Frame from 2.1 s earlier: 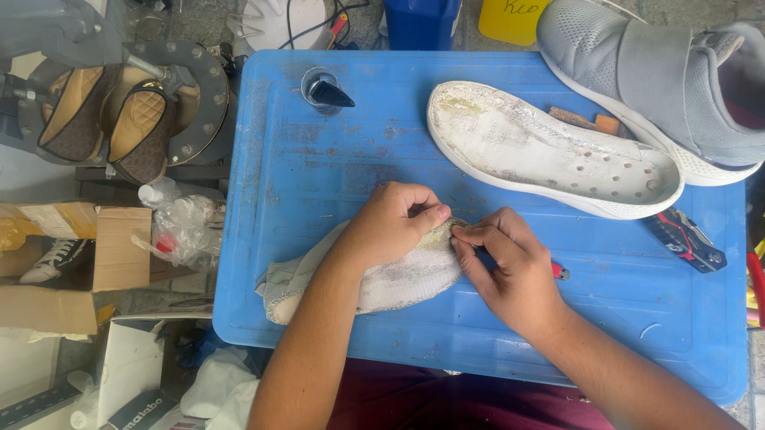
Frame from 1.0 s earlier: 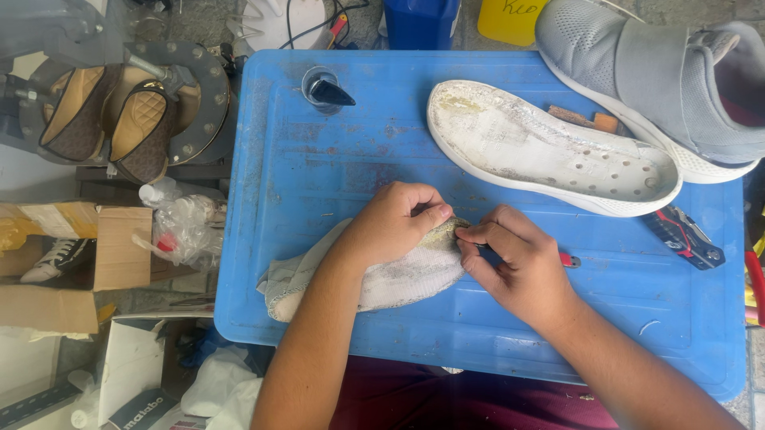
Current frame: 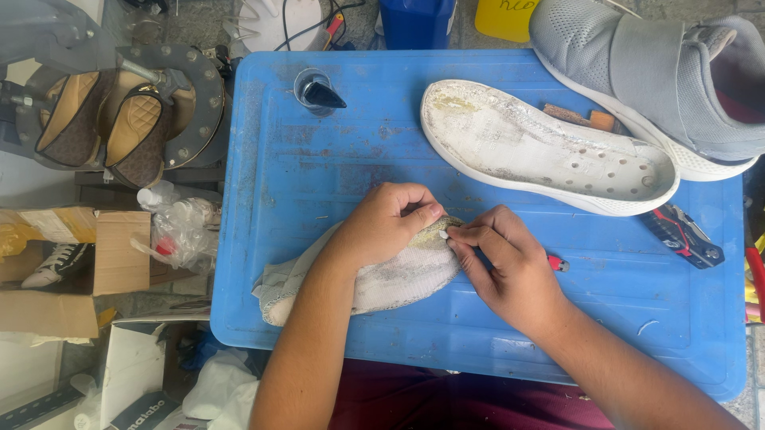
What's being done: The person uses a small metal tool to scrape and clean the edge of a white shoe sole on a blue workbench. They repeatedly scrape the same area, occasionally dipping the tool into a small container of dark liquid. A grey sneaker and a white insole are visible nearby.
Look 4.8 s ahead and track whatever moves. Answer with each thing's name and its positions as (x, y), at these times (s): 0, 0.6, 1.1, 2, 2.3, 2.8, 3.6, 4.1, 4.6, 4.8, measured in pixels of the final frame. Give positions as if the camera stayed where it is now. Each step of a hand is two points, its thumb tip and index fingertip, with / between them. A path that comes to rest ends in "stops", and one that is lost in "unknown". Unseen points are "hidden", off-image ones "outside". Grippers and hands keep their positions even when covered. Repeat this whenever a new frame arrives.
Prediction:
grey shoe upper without sole: (366, 276) (366, 278) (365, 278) (364, 278) (365, 279) (359, 286) (357, 295) (356, 293) (355, 289) (353, 281)
small metal utility knife with red end: (502, 248) (506, 248) (506, 246) (500, 244) (513, 242) (534, 230) (548, 243) (544, 246) (516, 259) (513, 258)
left hand: (439, 211)/(436, 221) (443, 211)/(438, 220) (442, 210)/(439, 221) (440, 211)/(442, 219) (441, 207)/(442, 212) (442, 220)/(443, 211) (450, 253)/(426, 232) (448, 280)/(437, 236) (441, 294)/(435, 242) (450, 281)/(447, 229)
right hand: (454, 246)/(453, 233) (459, 251)/(453, 234) (455, 249)/(451, 232) (451, 246)/(447, 229) (476, 238)/(471, 222) (501, 223)/(496, 209) (501, 232)/(494, 213) (499, 247)/(488, 222) (474, 275)/(471, 259) (468, 269)/(467, 252)

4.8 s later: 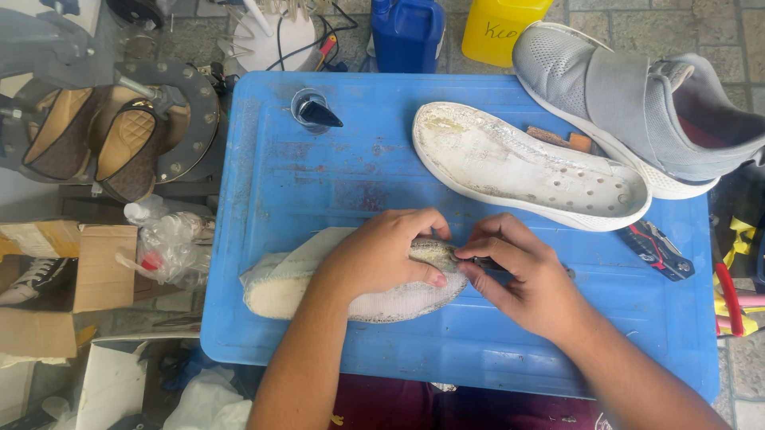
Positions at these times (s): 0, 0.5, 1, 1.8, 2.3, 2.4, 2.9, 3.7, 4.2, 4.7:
small metal utility knife with red end: (504, 264) (504, 260) (504, 258) (502, 264) (504, 257) (502, 256) (503, 255) (503, 257) (509, 245) (504, 253)
left hand: (446, 285)/(445, 237) (451, 268)/(450, 226) (452, 266)/(450, 221) (452, 265)/(447, 220) (450, 267)/(445, 224) (450, 265)/(446, 222) (450, 264)/(446, 214) (450, 261)/(445, 213) (451, 264)/(445, 217) (450, 264)/(452, 225)
right hand: (463, 273)/(463, 258) (461, 260)/(460, 241) (456, 262)/(453, 238) (459, 259)/(456, 234) (464, 258)/(465, 233) (459, 260)/(459, 236) (457, 258)/(451, 235) (459, 248)/(455, 226) (472, 243)/(471, 221) (469, 264)/(472, 241)

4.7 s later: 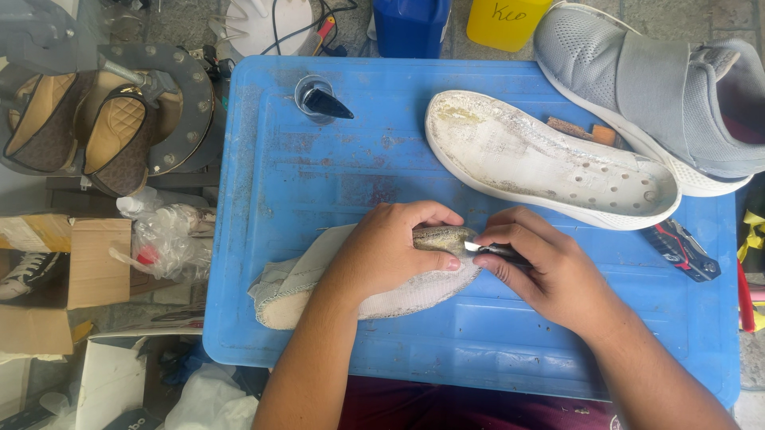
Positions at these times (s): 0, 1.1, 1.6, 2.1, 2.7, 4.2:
right hand: (478, 267)/(481, 243) (468, 259)/(459, 235) (482, 240)/(477, 220) (471, 265)/(465, 241) (467, 265)/(462, 246) (465, 267)/(448, 240)

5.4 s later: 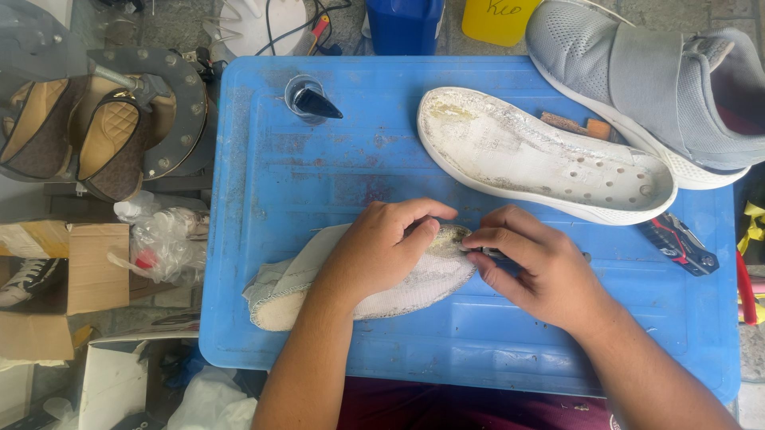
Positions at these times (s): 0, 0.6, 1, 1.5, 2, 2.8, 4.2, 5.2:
grey shoe upper without sole: (361, 279) (371, 301) (385, 310) (421, 314) (427, 311) (427, 313) stops
left hand: (438, 223)/(450, 213) (423, 277)/(400, 237) (435, 259)/(411, 244) (458, 199)/(449, 223) (455, 196)/(453, 214) (457, 197)/(453, 217) stops
right hand: (475, 265)/(467, 247) (470, 258)/(461, 239) (470, 251)/(468, 231) (482, 237)/(478, 215) (478, 246)/(474, 230) (486, 234)/(487, 217) (481, 244)/(477, 227) (475, 256)/(470, 238)

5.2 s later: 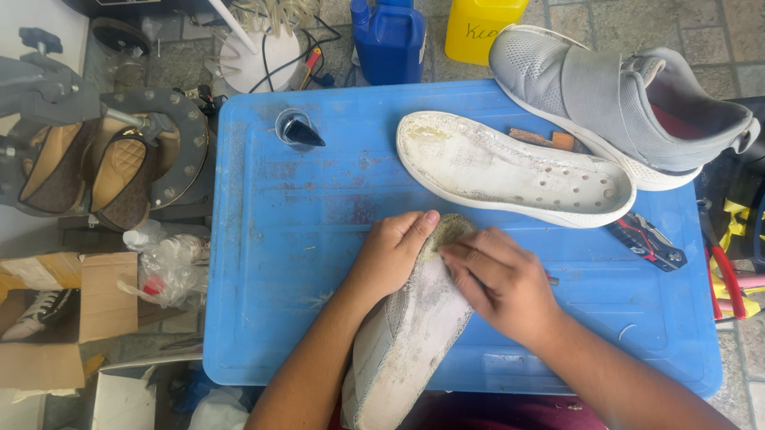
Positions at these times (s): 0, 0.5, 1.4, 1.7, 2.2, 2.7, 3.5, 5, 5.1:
grey shoe upper without sole: (409, 326) (413, 325) (412, 309) (411, 311) (416, 313) (421, 319) stops
small metal utility knife with red end: (496, 266) (501, 252) (496, 225) (497, 232) (490, 230) (495, 248) (492, 257) stops
left hand: (435, 214)/(431, 236) (437, 214)/(434, 233) (414, 200)/(423, 216) (412, 199)/(423, 217) (416, 201)/(421, 223) (434, 212)/(428, 237) (431, 212)/(432, 229) stops
right hand: (451, 266)/(445, 250) (465, 242)/(465, 229) (497, 243)/(483, 202) (497, 251)/(478, 198) (489, 253)/(471, 204) (470, 243)/(472, 226) (464, 247)/(465, 231) (461, 252)/(458, 233) (460, 248)/(459, 234)

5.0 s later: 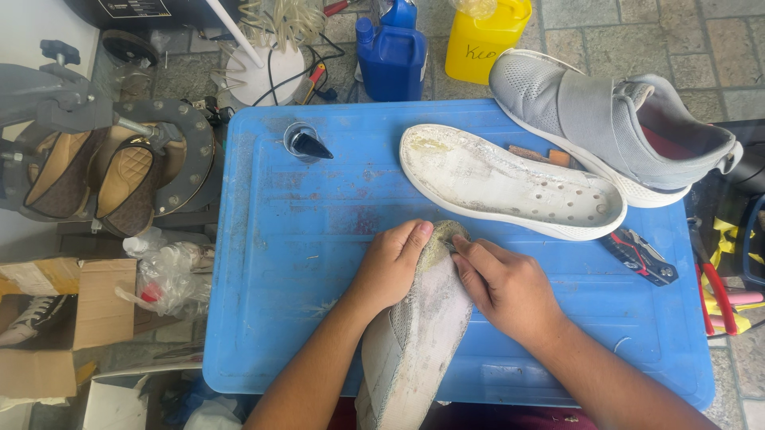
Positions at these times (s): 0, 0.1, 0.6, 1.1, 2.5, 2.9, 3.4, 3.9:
right hand: (457, 263)/(455, 244) (456, 260)/(456, 246) (457, 263)/(455, 244) (456, 262)/(454, 245) (462, 255)/(460, 244) (473, 256)/(470, 251) (459, 263)/(456, 249) (461, 253)/(461, 244)

